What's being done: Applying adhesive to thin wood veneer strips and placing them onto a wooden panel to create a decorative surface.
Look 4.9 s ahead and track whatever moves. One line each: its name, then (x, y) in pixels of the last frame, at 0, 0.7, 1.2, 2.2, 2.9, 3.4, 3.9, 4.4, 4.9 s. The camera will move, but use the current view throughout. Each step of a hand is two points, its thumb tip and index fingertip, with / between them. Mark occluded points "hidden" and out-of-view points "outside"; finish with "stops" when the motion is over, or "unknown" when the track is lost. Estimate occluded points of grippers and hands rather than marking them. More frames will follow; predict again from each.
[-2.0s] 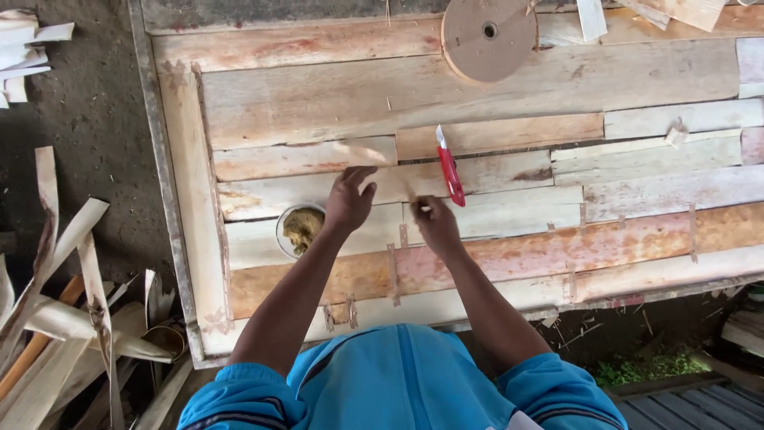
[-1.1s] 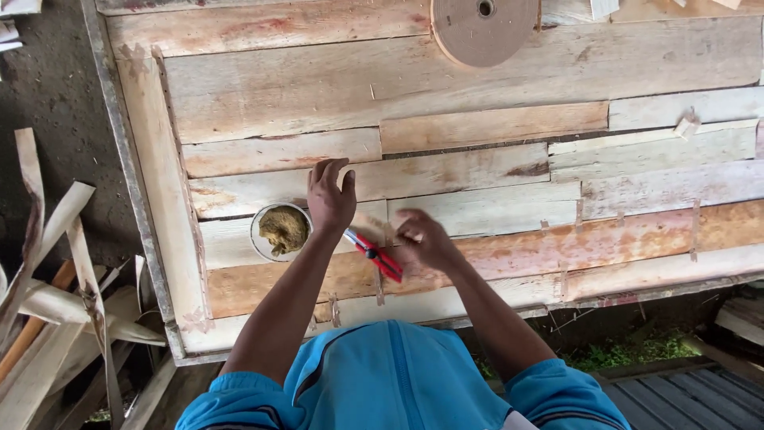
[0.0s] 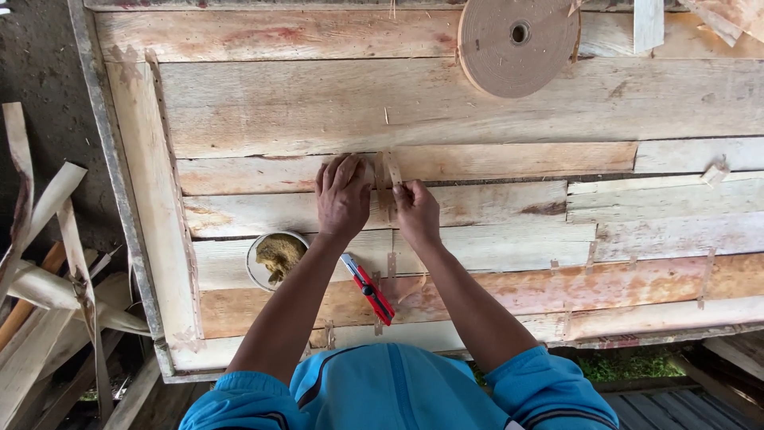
strip of brown perforated paper tape: (395, 177) (434, 148) (435, 153) (440, 158) (439, 159) (443, 155) (440, 150) stops
left hand: (369, 188)/(364, 163) (385, 179)/(384, 154) (383, 179)/(390, 155) (394, 191)/(393, 155) (395, 191)/(393, 155) (390, 194)/(387, 155) (386, 184)/(387, 154) stops
right hand: (395, 188)/(398, 195) (437, 155)/(443, 154) (437, 161)/(442, 162) (442, 160)/(446, 162) stops

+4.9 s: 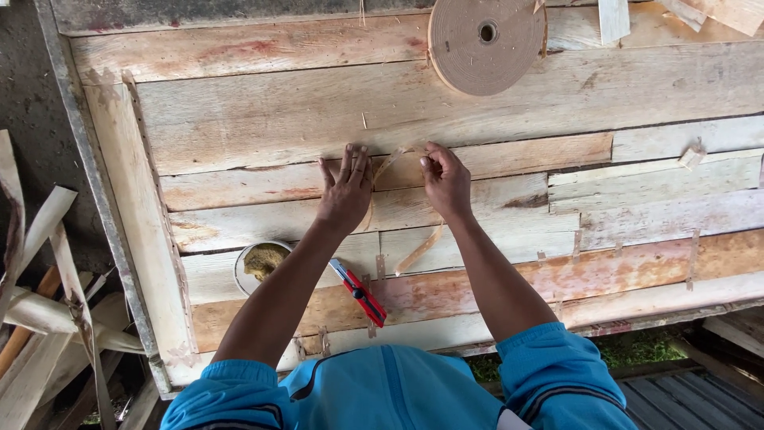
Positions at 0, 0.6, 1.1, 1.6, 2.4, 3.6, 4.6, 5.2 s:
strip of brown perforated paper tape: (419, 149) (412, 162) (324, 265) (272, 289) (293, 296) (367, 345) (379, 238) (380, 230)
left hand: (366, 186)/(371, 160) (350, 173)/(354, 151) (285, 215)/(284, 202) (226, 258)/(197, 234) (288, 331)/(283, 284) (339, 311)/(360, 312) (376, 155)/(372, 147) (374, 150)/(369, 144)
right hand: (423, 158)/(425, 159) (416, 172)/(413, 157) (331, 309)/(324, 278) (301, 313)/(304, 314) (314, 317)/(319, 313) (361, 368)/(360, 375) (384, 280)/(381, 286) (380, 263)/(380, 271)

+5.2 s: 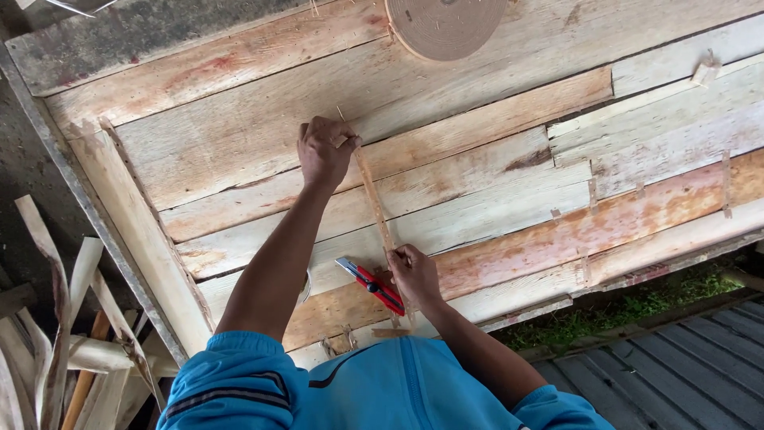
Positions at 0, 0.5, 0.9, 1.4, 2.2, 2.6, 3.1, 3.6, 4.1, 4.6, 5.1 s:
white bowl with yellow-brown sponge: (286, 281) (286, 281) (286, 281) (286, 281) (286, 281) (286, 281) (286, 281) (286, 281) (282, 287) (285, 270) (384, 227)
strip of brown perforated paper tape: (381, 221) (380, 220) (379, 218) (386, 226) (387, 232) (390, 232) (448, 243) (468, 245) (410, 280) (391, 300) (458, 274)
left hand: (358, 141)/(351, 136) (356, 142)/(349, 137) (344, 120)/(334, 108) (404, 158)/(368, 113) (383, 151)/(352, 116) (396, 150)/(369, 110) (396, 149)/(375, 111) (383, 142)/(358, 108) (298, 296)/(321, 301) (294, 298)/(295, 301) (386, 260)/(389, 262)
right hand: (387, 254)/(390, 261) (386, 251)/(389, 256) (384, 252)/(388, 258) (389, 252)/(392, 259) (389, 252)/(391, 259) (391, 252)/(393, 259) (452, 253)/(453, 259) (466, 252)/(465, 259) (405, 276)/(404, 280) (389, 300)/(388, 304) (458, 271)/(456, 270)

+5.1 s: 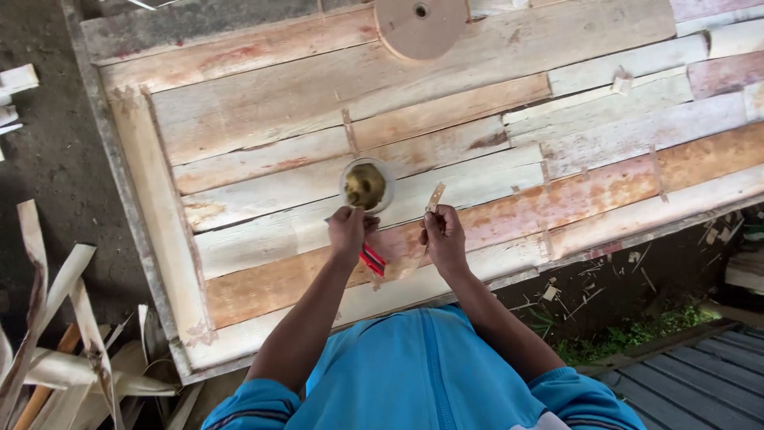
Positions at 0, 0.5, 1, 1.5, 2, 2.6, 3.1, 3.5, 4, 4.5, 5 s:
white bowl with yellow-brown sponge: (366, 186) (465, 178) stops
strip of brown perforated paper tape: (429, 217) (479, 184) (489, 189) (480, 189) (483, 193) (420, 222) (375, 216) (372, 211) (378, 231) (380, 217) (421, 237)
left hand: (367, 211)/(369, 215) (442, 188)/(438, 201) (464, 189)/(469, 180) (481, 220)/(489, 178) (469, 220)/(482, 181) (364, 193)/(373, 175) (337, 203)/(354, 180) (347, 196)/(362, 177) (399, 176)/(392, 140) (405, 183)/(404, 147) (408, 183)/(400, 146)
right hand: (429, 214)/(428, 215) (481, 201)/(474, 204) (489, 196)/(483, 199) (480, 200)/(475, 206) (492, 207)/(485, 211) (414, 207)/(408, 213) (377, 223)/(374, 226) (376, 226)/(373, 230) (375, 224)/(373, 232) (383, 220)/(383, 229) (416, 225)/(416, 233)

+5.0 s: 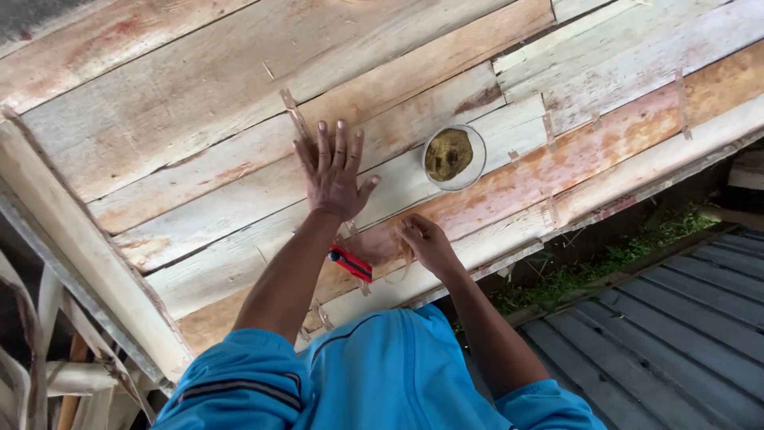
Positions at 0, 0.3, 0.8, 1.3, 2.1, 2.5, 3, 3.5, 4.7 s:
white bowl with yellow-brown sponge: (455, 158) (455, 158) (455, 158) (455, 158) (455, 158) (455, 158) (455, 158) (455, 158) (489, 171)
strip of brown perforated paper tape: (403, 242) (376, 240) (352, 224) (356, 219) (365, 236) (392, 260) (421, 262) (485, 220) (523, 146)
left hand: (379, 176)/(361, 130) (321, 163)/(286, 131) (327, 178)/(288, 137) (312, 170)/(287, 134) (348, 220)/(316, 169) (359, 209)/(344, 183) (427, 242)/(423, 240) (466, 192)/(461, 187) (474, 198)/(460, 180)
right hand: (396, 230)/(397, 238) (366, 226)/(381, 214) (334, 211)/(356, 189) (341, 236)/(351, 196) (362, 236)/(371, 217) (386, 242)/(386, 232) (424, 263)/(437, 226) (493, 235)/(488, 238) (524, 156)/(516, 161)

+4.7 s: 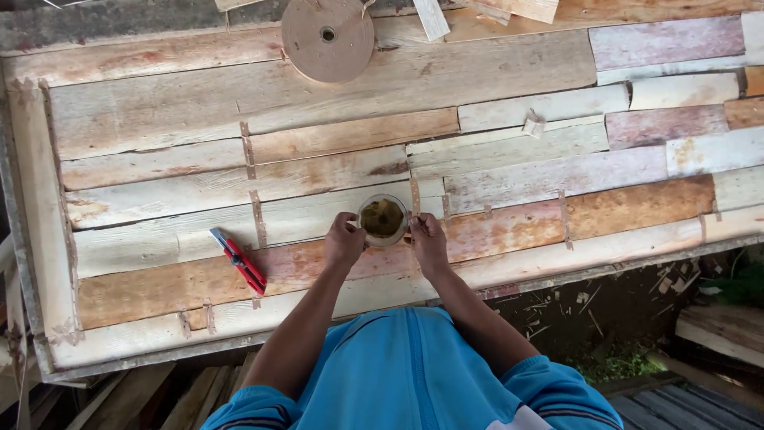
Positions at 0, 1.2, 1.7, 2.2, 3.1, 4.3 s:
white bowl with yellow-brown sponge: (382, 220) (393, 253) stops
strip of brown perforated paper tape: (415, 209) (439, 194) (439, 193) (440, 193) (397, 225) (429, 266)
left hand: (359, 235)/(356, 220) (404, 182)/(400, 151) (400, 179)/(399, 153) (400, 181)/(399, 154) (395, 205)/(385, 205) (414, 285)/(416, 246)
right hand: (414, 217)/(408, 220) (441, 178)/(435, 180) (441, 178)/(436, 179) (440, 177)/(435, 180) (411, 248)/(412, 260) (440, 274)/(438, 284)

